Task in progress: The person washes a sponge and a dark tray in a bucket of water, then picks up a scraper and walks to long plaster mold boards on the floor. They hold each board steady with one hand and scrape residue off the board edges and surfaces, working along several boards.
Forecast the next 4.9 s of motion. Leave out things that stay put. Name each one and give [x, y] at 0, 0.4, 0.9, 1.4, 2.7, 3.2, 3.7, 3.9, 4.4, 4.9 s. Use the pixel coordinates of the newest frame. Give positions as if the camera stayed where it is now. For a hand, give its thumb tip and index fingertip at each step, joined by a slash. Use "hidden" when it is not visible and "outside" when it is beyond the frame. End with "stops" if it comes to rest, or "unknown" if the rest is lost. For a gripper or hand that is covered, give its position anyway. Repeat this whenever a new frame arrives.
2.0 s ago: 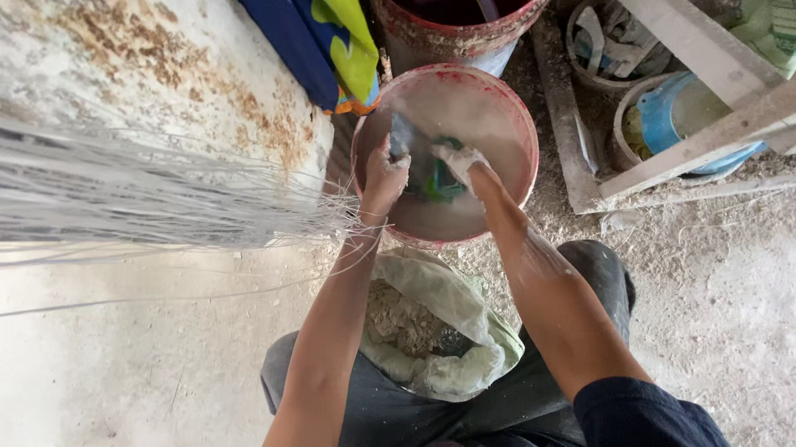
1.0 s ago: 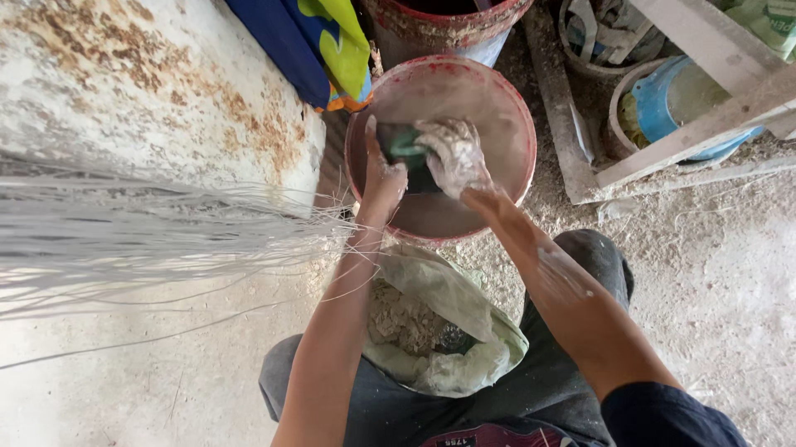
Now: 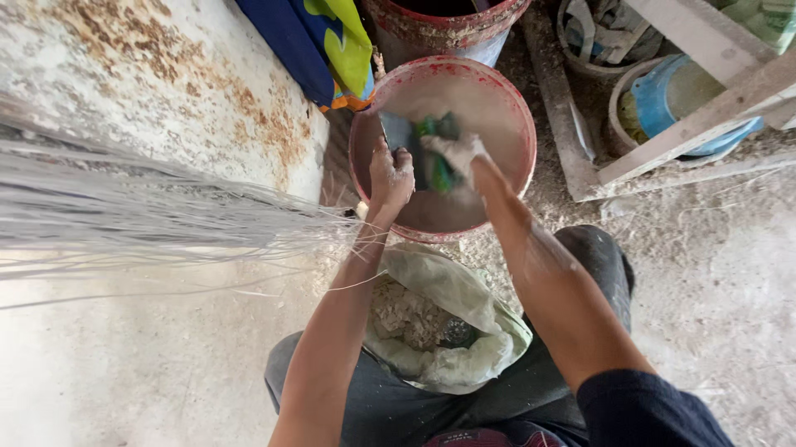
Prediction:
dark flat rectangular scraper plate: [408, 147] [408, 150] [445, 148] [427, 163] [421, 145] [410, 127] [418, 158] [421, 162] [422, 172] [423, 162]
green scrub brush: [438, 151] [458, 103] [456, 100] [447, 141] [455, 155] [434, 125] [438, 129] [445, 126] [452, 153] [457, 149]
left hand: [405, 146]/[394, 135] [408, 167]/[379, 143] [451, 147]/[447, 125] [440, 143]/[438, 121] [418, 123]/[417, 114] [409, 119]/[403, 117] [411, 136]/[385, 110] [424, 158]/[410, 125] [411, 146]/[410, 144] [411, 147]/[409, 143]
right hand: [417, 137]/[423, 135] [433, 91]/[458, 74] [433, 107]/[472, 86] [428, 107]/[458, 100] [439, 112]/[454, 124] [420, 104]/[445, 96] [419, 136]/[457, 91] [426, 121]/[459, 108] [423, 140]/[451, 135] [438, 127]/[459, 125]

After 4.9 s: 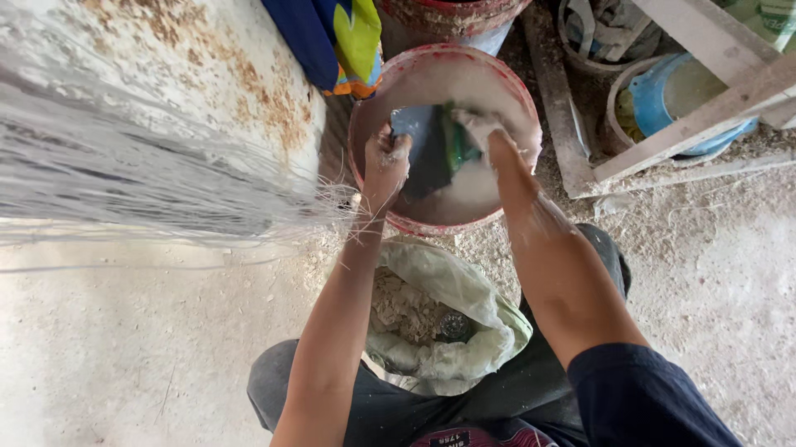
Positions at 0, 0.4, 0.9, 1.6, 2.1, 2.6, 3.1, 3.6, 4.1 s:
dark flat rectangular scraper plate: [423, 149] [462, 173] [439, 163] [420, 176] [428, 185] [421, 142] [429, 136] [422, 137] [415, 120]
green scrub brush: [456, 137] [457, 122] [458, 103] [438, 146] [440, 117] [441, 111] [457, 92] [456, 127] [432, 158]
left hand: [411, 133]/[409, 129] [467, 152]/[470, 136] [421, 113]/[414, 115] [412, 89]/[421, 99] [444, 133]/[437, 94] [411, 94]/[420, 95] [411, 98]/[418, 111] [403, 87]/[405, 109] [396, 80]/[400, 102]
right hand: [439, 113]/[459, 113] [439, 116]/[470, 106] [433, 108]/[480, 58] [418, 119]/[426, 118] [415, 107]/[434, 93] [426, 100]/[452, 103] [441, 81]/[460, 91] [442, 93]/[468, 100] [415, 140]/[438, 136]

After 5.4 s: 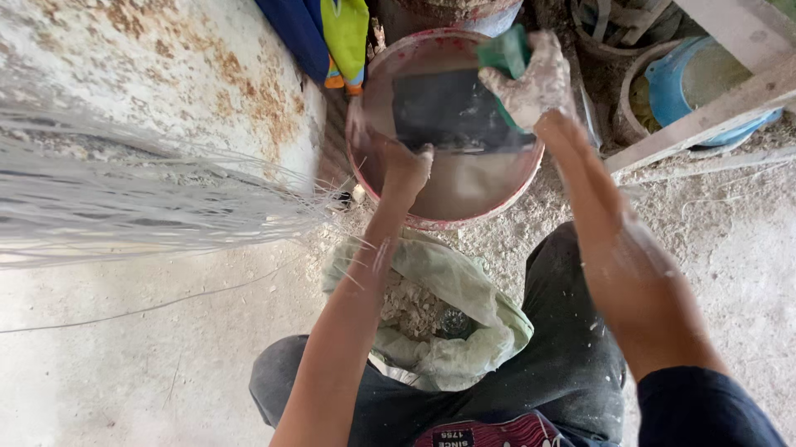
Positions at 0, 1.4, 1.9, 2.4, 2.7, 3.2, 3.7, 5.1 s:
dark flat rectangular scraper plate: [450, 112] [431, 111] [420, 106] [429, 155] [423, 140] [410, 128] [414, 127] [438, 147]
green scrub brush: [507, 72] [453, 77] [454, 111] [434, 106] [446, 133] [454, 143] [461, 137] [461, 109]
left hand: [433, 131]/[414, 123] [418, 127]/[411, 121] [423, 128]/[385, 92] [425, 138]/[416, 102] [417, 131]/[406, 88] [405, 123]/[397, 87] [395, 128]/[388, 97] [430, 125]/[414, 124]
right hand: [476, 74]/[532, 39] [436, 49]/[465, 60] [434, 102]/[460, 71] [410, 89]/[440, 106] [429, 83]/[460, 97] [442, 87]/[461, 111] [449, 79]/[469, 99] [434, 122]/[449, 88]

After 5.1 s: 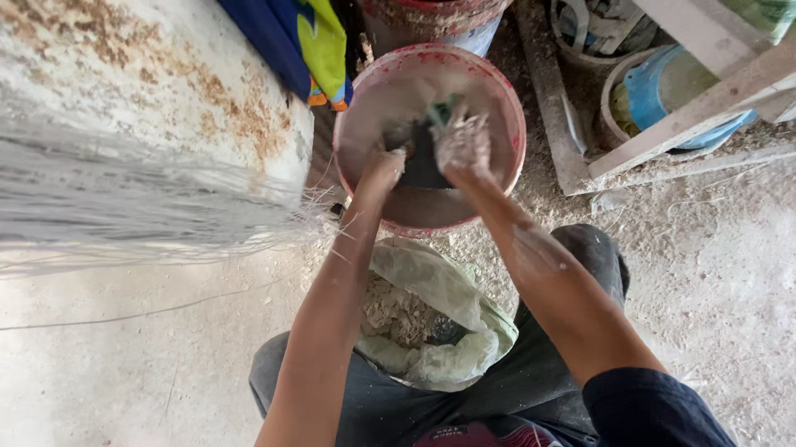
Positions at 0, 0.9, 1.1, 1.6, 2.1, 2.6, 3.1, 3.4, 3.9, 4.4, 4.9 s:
dark flat rectangular scraper plate: [420, 154] [405, 142] [390, 116] [397, 162] [464, 183] [456, 156] [448, 128] [442, 110] stops
green scrub brush: [443, 117] [433, 92] [430, 152] [440, 122] [410, 131] [411, 156] [433, 159] [431, 138] [454, 161] [413, 118] [449, 115]
left hand: [414, 132]/[399, 131] [408, 129]/[402, 105] [393, 115]/[389, 100] [419, 137]/[397, 126] [409, 111]/[419, 121] [425, 134]/[424, 140] [444, 139]/[414, 122] [453, 129]/[427, 117] [467, 139]/[438, 110] [442, 114]/[406, 99] [464, 125]/[431, 113]
right hand: [417, 129]/[431, 96] [427, 56]/[455, 76] [422, 112]/[449, 119] [438, 100]/[450, 108] [408, 142]/[408, 133] [427, 128]/[414, 135] [417, 135]/[406, 142] [419, 138]/[409, 144] [418, 125]/[406, 133] [421, 110]/[409, 120] [414, 118]/[398, 130]

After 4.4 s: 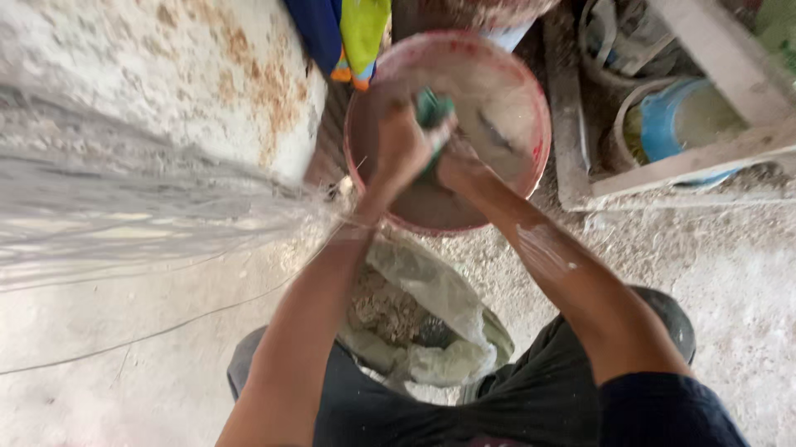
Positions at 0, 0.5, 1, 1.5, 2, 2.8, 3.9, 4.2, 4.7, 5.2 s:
green scrub brush: [433, 124] [469, 127] [429, 122] [423, 109] [444, 111] [417, 105] [459, 152] [519, 201] [453, 116] [467, 99]
left hand: [464, 126]/[428, 103] [483, 140]/[451, 122] [452, 103]/[428, 109] [451, 100]/[428, 103] [465, 100]/[438, 98] [447, 79]/[423, 69] [508, 162]/[474, 143] [552, 214]/[533, 186] [453, 68]/[454, 74] [463, 117]/[460, 100]
right hand: [439, 116]/[424, 124] [431, 124]/[411, 133] [469, 90]/[436, 87] [453, 87]/[440, 87] [460, 83]/[436, 90] [442, 111]/[422, 113] [453, 97]/[413, 97] [480, 90]/[436, 83] [471, 79]/[435, 96] [453, 95]/[499, 69]

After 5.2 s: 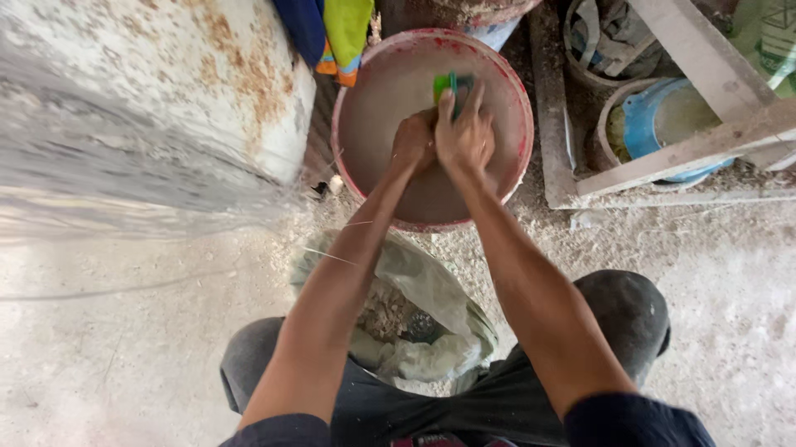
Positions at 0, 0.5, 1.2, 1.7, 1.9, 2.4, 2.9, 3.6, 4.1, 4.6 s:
dark flat rectangular scraper plate: [473, 126] [473, 126] [473, 126] [473, 94] [473, 82] [473, 49] [505, 38] [785, 392] hidden hidden
green scrub brush: [451, 99] [435, 138] [411, 112] [423, 110] [408, 148] hidden hidden hidden hidden hidden
left hand: [448, 118]/[446, 101] [431, 115]/[434, 106] [393, 69]/[415, 71] [418, 98]/[424, 106] [417, 106]/[403, 98] [429, 130]/[402, 125] [393, 96]/[399, 98] outside outside outside
right hand: [438, 96]/[482, 71] [444, 89]/[456, 95] [415, 89]/[435, 98] [420, 78]/[450, 84] [427, 90]/[457, 89] [474, 68]/[485, 43] [628, 38]/[582, 69] outside/[788, 434] outside outside

